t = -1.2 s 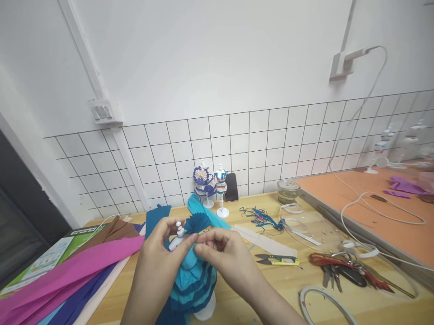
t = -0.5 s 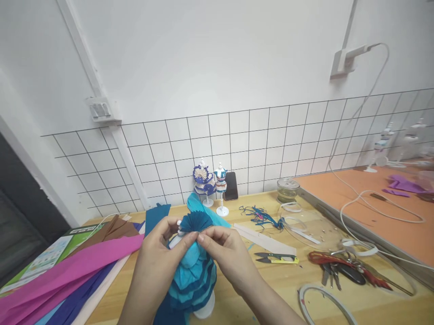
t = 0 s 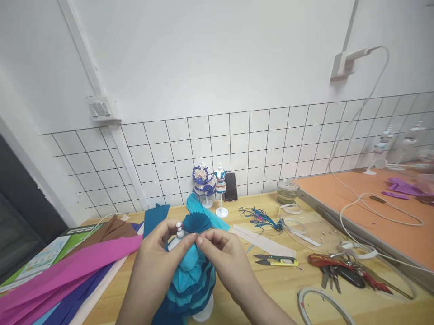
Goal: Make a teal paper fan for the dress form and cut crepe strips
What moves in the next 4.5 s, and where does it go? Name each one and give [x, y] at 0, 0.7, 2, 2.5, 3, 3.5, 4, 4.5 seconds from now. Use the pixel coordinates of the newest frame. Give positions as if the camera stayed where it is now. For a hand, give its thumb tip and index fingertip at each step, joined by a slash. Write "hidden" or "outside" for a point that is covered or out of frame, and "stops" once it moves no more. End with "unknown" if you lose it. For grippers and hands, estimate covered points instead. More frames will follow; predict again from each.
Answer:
left hand: [193, 232]/[184, 230] [192, 231]/[183, 220] [193, 233]/[181, 210] [192, 233]/[178, 208] [192, 230]/[187, 218] [195, 235]/[185, 215] [194, 235]/[187, 216] [193, 236]/[183, 212]

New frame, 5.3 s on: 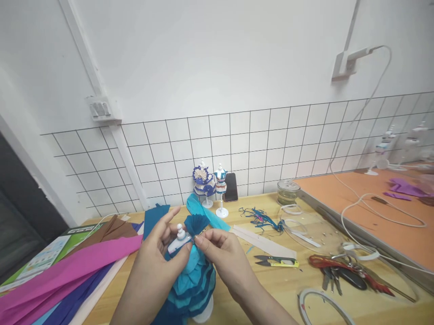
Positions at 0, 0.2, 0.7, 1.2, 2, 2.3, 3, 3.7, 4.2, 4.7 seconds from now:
left hand: [191, 237]/[179, 208] [189, 236]/[176, 208] [191, 234]/[175, 205] [187, 234]/[177, 206] [191, 228]/[187, 219] [188, 226]/[186, 217] [189, 238]/[177, 207] [189, 236]/[175, 202] [189, 242]/[171, 204] [186, 235]/[169, 202]
right hand: [196, 234]/[200, 249] [198, 236]/[196, 251] [195, 243]/[195, 247] [193, 240]/[196, 248] [192, 242]/[193, 251] stops

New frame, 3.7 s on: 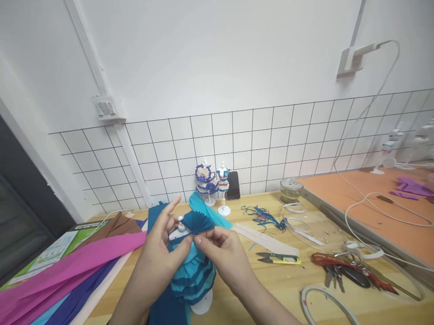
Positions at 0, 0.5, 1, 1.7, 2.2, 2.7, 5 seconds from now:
right hand: [194, 237]/[195, 243] [193, 237]/[194, 246] [194, 238]/[194, 244] [192, 240]/[193, 247] [192, 240]/[195, 248] [196, 236]/[196, 246] [327, 232]/[324, 227]

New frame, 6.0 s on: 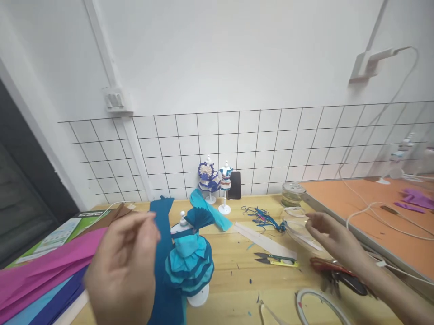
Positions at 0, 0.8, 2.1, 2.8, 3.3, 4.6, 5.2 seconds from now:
left hand: [149, 232]/[147, 219] [188, 234]/[195, 220] [188, 232]/[198, 224] [192, 232]/[199, 229] [193, 232]/[196, 236] [195, 231]/[184, 215] [196, 233]/[194, 221]
right hand: [308, 227]/[306, 219] [201, 243]/[202, 252] [201, 234]/[225, 204] [200, 235]/[223, 199] [199, 237]/[220, 197] [323, 240]/[321, 235] [291, 230]/[293, 240]

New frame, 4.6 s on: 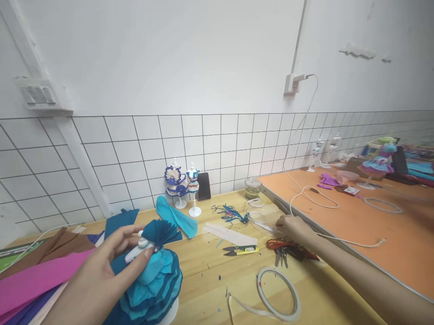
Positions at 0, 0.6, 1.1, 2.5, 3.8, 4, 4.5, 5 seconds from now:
white dress form with teal ruffled skirt: [151, 280] [146, 288] [140, 293] [134, 298] [126, 305] stops
left hand: [151, 245]/[141, 229] [150, 248]/[151, 233] [148, 248]/[148, 236] [145, 251]/[156, 250] [138, 259]/[149, 264] [138, 260]/[150, 263] [136, 261]/[150, 256] [139, 256]/[151, 255]
right hand: [275, 224]/[273, 220] [249, 222]/[251, 230] [161, 264]/[162, 268] [161, 266]/[155, 267] [158, 257]/[147, 259] [157, 258]/[151, 260] [159, 260]/[144, 260] [155, 266]/[148, 250]

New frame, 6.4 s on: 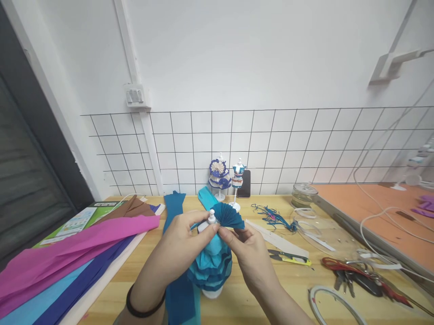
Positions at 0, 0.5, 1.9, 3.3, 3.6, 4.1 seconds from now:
left hand: [219, 224]/[221, 230] [217, 220]/[219, 231] [217, 221]/[220, 222] [212, 220]/[213, 211] [210, 217]/[211, 210] [220, 216]/[223, 212]
right hand: [220, 228]/[217, 222] [224, 226]/[219, 218] [224, 216]/[221, 210] [246, 223]/[235, 224] [261, 241]/[249, 241] [243, 216]/[238, 203]

